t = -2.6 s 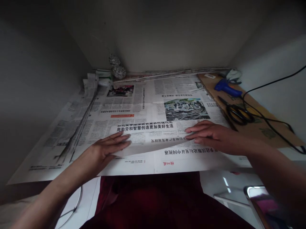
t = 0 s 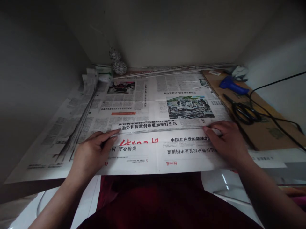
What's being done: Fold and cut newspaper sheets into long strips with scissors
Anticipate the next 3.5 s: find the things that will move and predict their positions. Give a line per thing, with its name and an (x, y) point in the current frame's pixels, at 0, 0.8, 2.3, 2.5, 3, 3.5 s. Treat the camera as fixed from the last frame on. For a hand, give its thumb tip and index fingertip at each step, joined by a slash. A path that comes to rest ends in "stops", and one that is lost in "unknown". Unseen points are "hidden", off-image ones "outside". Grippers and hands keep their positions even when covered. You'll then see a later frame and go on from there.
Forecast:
left hand: (115, 137)/(118, 131) (113, 139)/(119, 132) (134, 152)/(145, 134) (134, 156)/(145, 137) (148, 171)/(150, 137) (150, 170)/(150, 137)
right hand: (205, 127)/(206, 132) (204, 129)/(207, 134) (209, 132)/(199, 121) (210, 133)/(199, 122) (210, 134)/(198, 122) (206, 131)/(198, 121)

